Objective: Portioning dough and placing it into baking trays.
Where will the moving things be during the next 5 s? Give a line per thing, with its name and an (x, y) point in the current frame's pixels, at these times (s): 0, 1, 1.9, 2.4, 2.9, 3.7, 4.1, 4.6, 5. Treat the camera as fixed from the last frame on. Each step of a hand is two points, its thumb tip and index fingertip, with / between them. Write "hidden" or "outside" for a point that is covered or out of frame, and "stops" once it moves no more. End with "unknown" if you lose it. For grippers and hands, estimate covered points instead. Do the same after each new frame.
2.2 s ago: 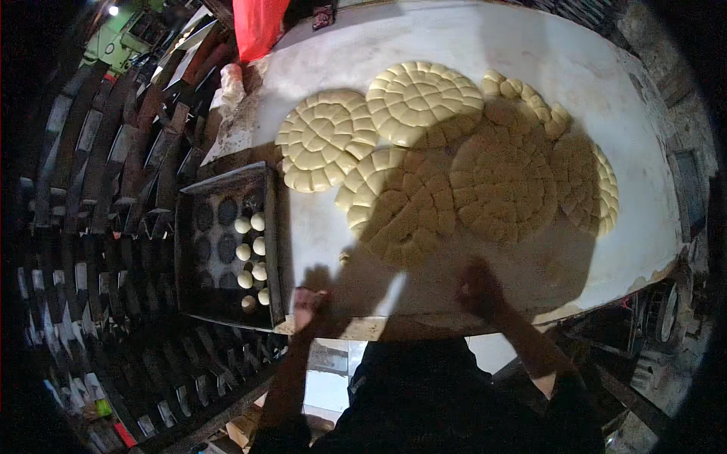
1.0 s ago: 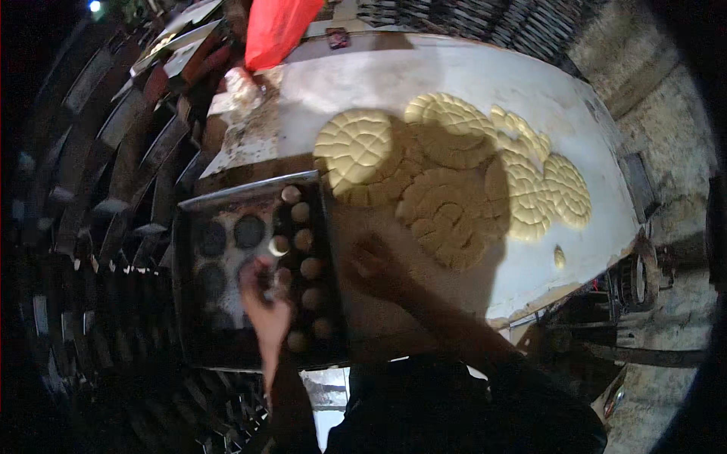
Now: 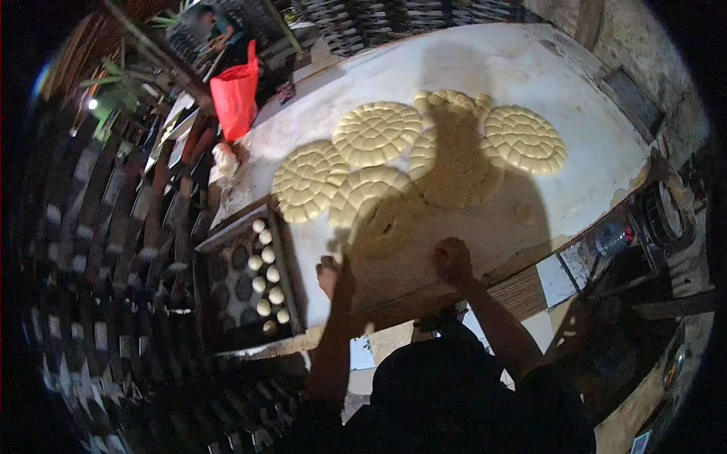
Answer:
dough ball: hidden (463, 269) (453, 261) (432, 263) (376, 297) (470, 262) (463, 267) (474, 259) (237, 233)
dough ball: (333, 270) (313, 322) (310, 326) (337, 317) (350, 307) (329, 326) (340, 323) (343, 320) (253, 251)
left hand: (346, 258)/(330, 261) (317, 311)/(315, 306) (323, 306)/(323, 305) (356, 307)/(352, 301) (365, 306)/(361, 294) (343, 306)/(332, 290) (334, 306)/(339, 298) (347, 311)/(343, 300) (257, 255)/(238, 242)
right hand: (435, 253)/(438, 251) (450, 269)/(451, 263) (443, 260)/(442, 251) (422, 263)/(425, 260) (355, 290)/(367, 282) (451, 268)/(451, 259) (448, 265)/(451, 260) (467, 261)/(468, 254) (239, 246)/(234, 235)

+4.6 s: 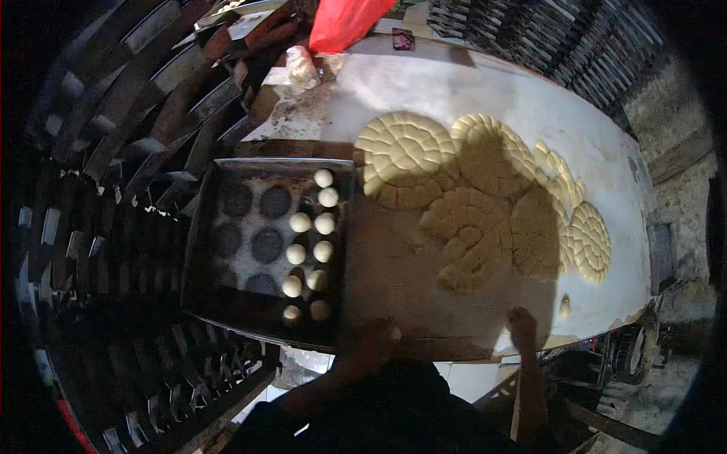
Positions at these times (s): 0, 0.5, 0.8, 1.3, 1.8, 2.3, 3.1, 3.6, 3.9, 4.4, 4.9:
dough ball: (516, 326) (310, 174) (316, 179) stops
dough ball: (390, 334) (312, 201) stops
dough ball: hidden hidden hidden hidden hidden (397, 331) (513, 323) (495, 301) (509, 319) (521, 322) (291, 272)
dough ball: hidden hidden hidden (421, 207) (357, 247) (379, 351) (377, 289) (367, 283) (381, 321) (393, 334) (278, 302)
left hand: (402, 328)/(396, 311) (316, 210)/(297, 179) (423, 252)/(421, 229) (433, 198)/(434, 199) (376, 237)/(357, 239) (398, 349)/(388, 341) (393, 292)/(387, 281) (380, 284)/(376, 271) (400, 315)/(400, 305) (394, 338)/(393, 322) (279, 312)/(265, 281)
right hand: (509, 324)/(512, 317) (308, 193)/(308, 176) (439, 266)/(446, 265) (488, 314)/(494, 312) (496, 306)/(498, 305) (381, 349)/(381, 326) (493, 327)/(500, 316) (485, 307)/(489, 294) (497, 314)/(498, 305) (503, 315)/(505, 312) (284, 298)/(277, 279)

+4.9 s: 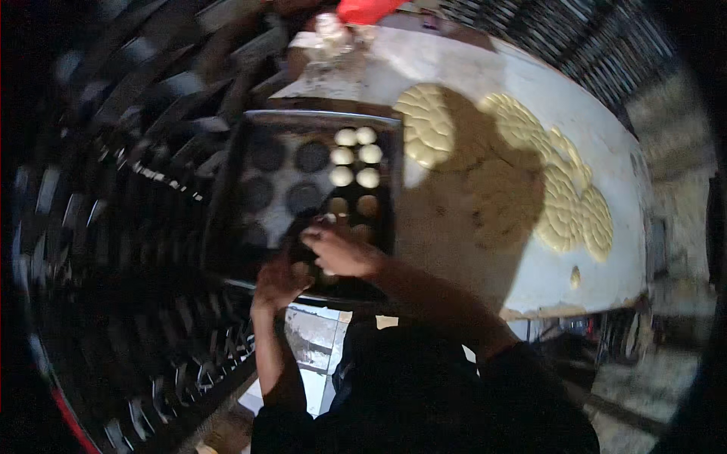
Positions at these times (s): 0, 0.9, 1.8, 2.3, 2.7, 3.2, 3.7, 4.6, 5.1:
dough ball: (315, 236) (299, 246) stops
dough ball: hidden hidden (533, 285) (486, 281) (493, 270) (510, 270) (434, 284) (509, 266) (515, 250)
dough ball: hidden (460, 235) (423, 278) (431, 274) (443, 259) (431, 263) (409, 280) (422, 247) (421, 237)
left hand: (302, 281)/(285, 248) (463, 232)/(469, 242) (425, 289)/(417, 268) (445, 272)/(434, 260) (457, 260)/(452, 247) (442, 257)/(438, 248) (426, 285)/(415, 257) (437, 241)/(425, 231) (439, 241)/(436, 230)
right hand: (309, 264)/(301, 244) (485, 237)/(475, 241) (526, 283)/(532, 278) (476, 282)/(479, 272) (484, 271)/(485, 260) (503, 258)/(509, 254) (414, 282)/(414, 269) (493, 265)/(497, 254) (505, 243)/(511, 239)

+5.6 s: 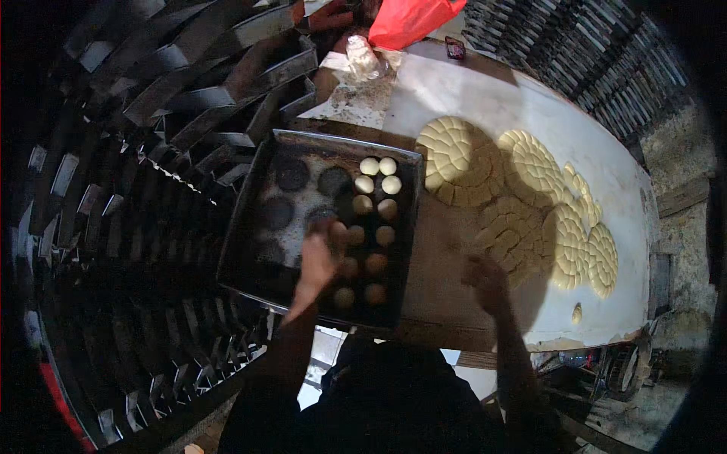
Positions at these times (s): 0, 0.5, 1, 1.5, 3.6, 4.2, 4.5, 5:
dough ball: (475, 272) (338, 203) stops
dough ball: hidden hidden hidden (453, 288) (516, 316) (462, 251) (459, 262) (513, 317)
dough ball: hidden hidden (473, 246) (440, 279) (438, 305) (409, 316) (429, 289) (501, 317)
small dough scrap: (458, 243) (458, 243) (458, 243) (458, 243) (458, 243) (453, 244) (451, 244) (443, 239)
left hand: (341, 238)/(334, 221) (364, 256)/(351, 243) (476, 241)/(472, 242) (447, 281)/(442, 277) (453, 308)/(451, 295) (419, 319)/(417, 310) (450, 289)/(443, 285) (512, 320)/(509, 314)
right hand: (465, 278)/(467, 264) (421, 264)/(424, 255) (482, 297)/(469, 298) (462, 285)/(461, 290) (509, 311)/(508, 308) (453, 248)/(454, 246) (450, 257)/(450, 248) (519, 309)/(521, 305)

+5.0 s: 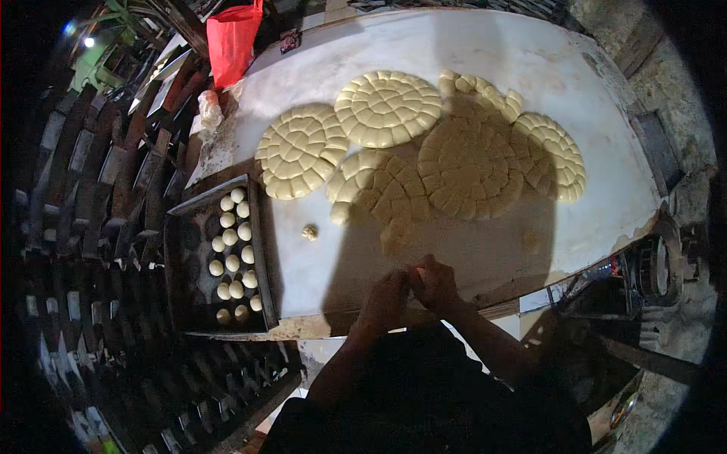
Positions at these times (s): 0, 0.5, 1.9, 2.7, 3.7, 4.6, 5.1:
dough ball: (423, 279) (446, 283) (209, 228) (207, 215) stops
dough ball: (394, 288) (329, 302) (215, 231) (208, 231) stops
dough ball: hidden hidden hidden hidden (396, 275) (421, 257) (433, 243)
dough ball: hidden hidden hidden (361, 204) (309, 301) (309, 274) (333, 258)
left hand: (410, 287)/(408, 279) (349, 300)/(328, 276) (219, 236)/(210, 222) (381, 193)/(365, 195) (311, 299)/(306, 291) (330, 270)/(330, 261) (345, 256)/(343, 253)
right hand: (407, 273)/(419, 265) (431, 286)/(433, 274) (207, 236)/(200, 215) (430, 270)/(436, 269) (388, 286)/(401, 269) (415, 271)/(418, 258) (416, 240)/(423, 226)

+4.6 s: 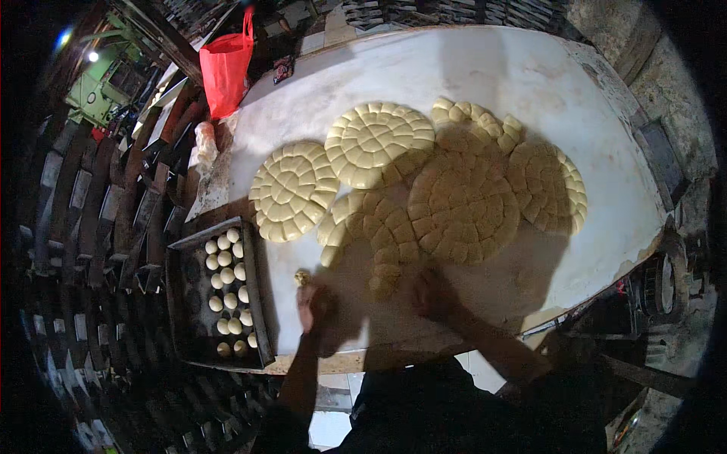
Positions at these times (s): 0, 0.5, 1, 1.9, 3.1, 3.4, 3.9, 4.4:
dough ball: (429, 295) (442, 284) (369, 329) (452, 331) (385, 295) (224, 317) stops
dough ball: (319, 304) (343, 292) (314, 345) (331, 345) (233, 336) (227, 335) (221, 336) (221, 336)
left hand: (341, 301)/(341, 292) (356, 289)/(353, 286) (337, 341)/(337, 319) (349, 340)/(350, 327) (253, 342)/(247, 328) (237, 335)/(228, 321) (343, 289)/(343, 278) (399, 265)/(396, 273)
right hand: (422, 310)/(426, 297) (425, 280)/(433, 266) (360, 343)/(362, 332) (429, 331)/(434, 315) (370, 300)/(370, 290) (221, 328)/(215, 315) (404, 299)/(408, 296) (440, 302)/(444, 295)

